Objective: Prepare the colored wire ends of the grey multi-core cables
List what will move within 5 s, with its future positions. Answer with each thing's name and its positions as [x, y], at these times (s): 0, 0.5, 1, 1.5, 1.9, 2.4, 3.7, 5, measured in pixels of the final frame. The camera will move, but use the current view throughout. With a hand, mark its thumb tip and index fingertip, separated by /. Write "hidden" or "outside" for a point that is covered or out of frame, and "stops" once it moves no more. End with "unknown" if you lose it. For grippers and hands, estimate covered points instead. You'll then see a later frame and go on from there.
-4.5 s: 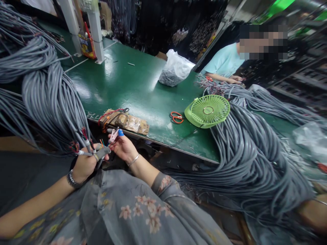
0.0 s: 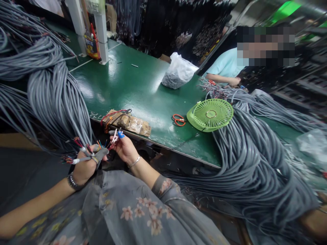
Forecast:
bunch of grey cables with colored wire ends: [88, 154] [93, 153] [94, 153] [95, 153] [95, 156] [100, 152] [99, 147] [98, 154]
right hand: [115, 129]/[112, 135] [118, 125]/[113, 133] [118, 125]/[114, 133] [118, 125]/[114, 133] [110, 147]/[109, 146] [106, 151]/[112, 149] [117, 126]/[110, 134] [110, 152]/[112, 152]

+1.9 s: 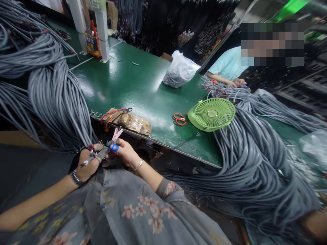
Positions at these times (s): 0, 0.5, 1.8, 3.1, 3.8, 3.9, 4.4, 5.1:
bunch of grey cables with colored wire ends: [95, 154] [100, 151] [99, 146] [98, 152] [98, 151] [98, 152] [94, 152] [86, 149]
right hand: [110, 145]/[110, 144] [106, 150]/[112, 148] [117, 124]/[110, 133] [110, 150]/[112, 151] [109, 151]/[111, 149] [106, 150]/[109, 149] [106, 147]/[109, 148] [119, 135]/[113, 143]

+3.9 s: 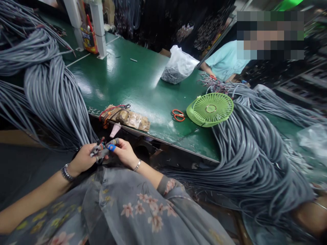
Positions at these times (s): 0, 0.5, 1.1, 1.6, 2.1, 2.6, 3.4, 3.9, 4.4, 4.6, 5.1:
bunch of grey cables with colored wire ends: [98, 149] [93, 148] [86, 146] [93, 140] [97, 141] [90, 145] [92, 145] [91, 146] [91, 146] [87, 149] [90, 147]
left hand: [107, 153]/[106, 157] [104, 148]/[103, 155] [103, 145]/[102, 151] [114, 144]/[107, 151] [114, 143]/[107, 153] [107, 144]/[105, 152] [109, 144]/[106, 152] unknown
right hand: [105, 147]/[108, 146] [104, 144]/[108, 144] [118, 132]/[112, 140] [119, 123]/[112, 131] [118, 119]/[111, 128] [114, 125]/[111, 130] [120, 120]/[111, 128] [117, 121]/[111, 128] [119, 120]/[111, 127] [117, 122]/[111, 128] [115, 124]/[114, 130]

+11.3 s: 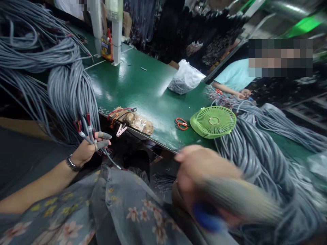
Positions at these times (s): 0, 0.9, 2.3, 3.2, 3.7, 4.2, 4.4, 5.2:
bunch of grey cables with colored wire ends: [89, 137] [64, 154] [104, 150] [97, 143] [98, 145] [101, 145] [100, 145] [104, 137]
left hand: [110, 143]/[109, 138] [89, 147]/[91, 145] [110, 153]/[106, 160] [112, 147]/[109, 153] [114, 150]/[108, 158] [115, 150]/[109, 158] [114, 149]/[109, 157] [119, 144]/[111, 151]

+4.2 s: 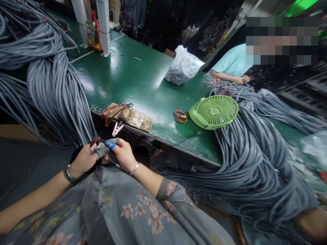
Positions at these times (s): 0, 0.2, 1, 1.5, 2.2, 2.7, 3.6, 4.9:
bunch of grey cables with colored wire ends: [96, 146] [96, 146] [99, 138] [100, 138] [96, 138] [94, 143] stops
left hand: [112, 151]/[107, 159] [111, 150]/[106, 159] [115, 144]/[108, 152] [116, 145]/[108, 154] [115, 143]/[108, 152] [113, 147]/[107, 156] [113, 146]/[108, 155] [113, 144]/[110, 151]
right hand: [105, 142]/[108, 144] [105, 142]/[108, 143] [121, 120]/[113, 129] [123, 121]/[113, 128] [119, 119]/[113, 126] stops

